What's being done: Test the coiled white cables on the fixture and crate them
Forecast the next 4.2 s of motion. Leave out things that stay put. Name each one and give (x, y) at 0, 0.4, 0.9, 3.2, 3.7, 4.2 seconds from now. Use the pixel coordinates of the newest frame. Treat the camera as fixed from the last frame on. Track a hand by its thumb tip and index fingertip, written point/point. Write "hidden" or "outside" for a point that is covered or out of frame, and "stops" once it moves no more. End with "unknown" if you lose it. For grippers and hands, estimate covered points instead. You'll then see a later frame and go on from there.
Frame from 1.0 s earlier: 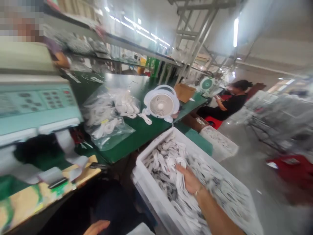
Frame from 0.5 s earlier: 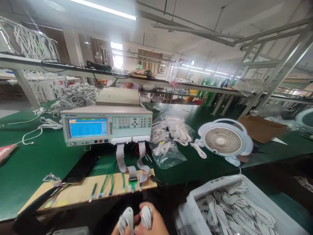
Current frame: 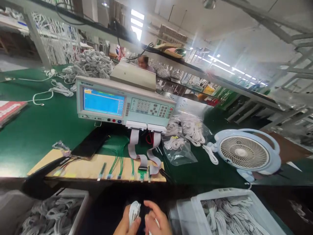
coiled white cable: (134, 214) (135, 220) (146, 218) (147, 197) (150, 197) hidden
coiled white cable: (154, 227) (152, 215) (160, 220) hidden hidden hidden
left hand: (141, 216)/(139, 205) (139, 211)/(136, 192) (146, 191)/(141, 197) (145, 181)/(143, 191) (144, 183)/(143, 191) unknown
right hand: (144, 216)/(142, 206) (143, 210)/(140, 203) (153, 193)/(149, 193) (150, 184)/(149, 192) unknown

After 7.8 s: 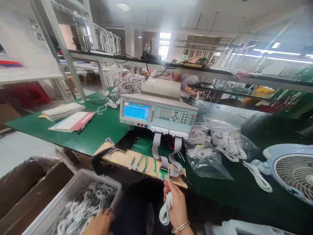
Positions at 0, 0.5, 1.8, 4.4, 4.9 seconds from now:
coiled white cable: (166, 210) (167, 217) (171, 217) hidden hidden
left hand: (108, 234)/(118, 217) (171, 225)/(173, 207) (164, 196)/(162, 198) unknown
right hand: (169, 180)/(165, 183) (176, 194)/(171, 192) (170, 195)/(169, 192) outside unknown

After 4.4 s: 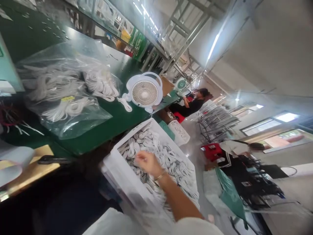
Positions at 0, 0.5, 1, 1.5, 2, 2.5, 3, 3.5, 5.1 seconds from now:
coiled white cable: hidden hidden (73, 216) outside outside outside outside (23, 207) (1, 195)
coiled white cable: hidden hidden (99, 202) (39, 233) outside outside outside (54, 210) hidden
right hand: (135, 165)/(132, 165) (181, 181)/(183, 178) (102, 182)/(98, 179) outside (9, 227)/outside outside outside outside unknown

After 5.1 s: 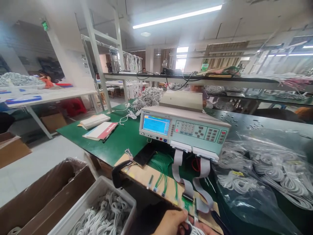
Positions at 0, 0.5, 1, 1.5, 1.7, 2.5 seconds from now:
coiled white cable: (195, 230) outside hidden hidden hidden hidden
left hand: (187, 208)/(193, 222) outside/(189, 228) outside outside outside outside/(184, 234)

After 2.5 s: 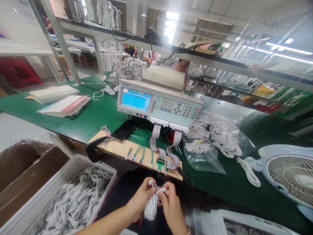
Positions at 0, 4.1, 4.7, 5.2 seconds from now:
coiled white cable: hidden hidden outside (182, 208)

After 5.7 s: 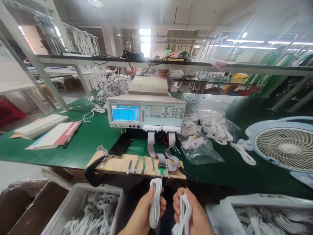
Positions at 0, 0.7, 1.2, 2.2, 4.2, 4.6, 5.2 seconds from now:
coiled white cable: (155, 202) (163, 214) (163, 213) (168, 205) (169, 180) (170, 190) (171, 196)
coiled white cable: (183, 216) (180, 220) (177, 209) hidden hidden hidden (181, 209)
left hand: (153, 184)/(164, 192) (172, 207)/(170, 194) (166, 200)/(164, 195) (166, 189)/(166, 191) (162, 173)/(167, 179) (161, 175)/(165, 182) (163, 180)/(168, 188)
right hand: (183, 191)/(180, 195) (171, 204)/(167, 196) (169, 202)/(169, 200) (172, 193)/(168, 191) unknown

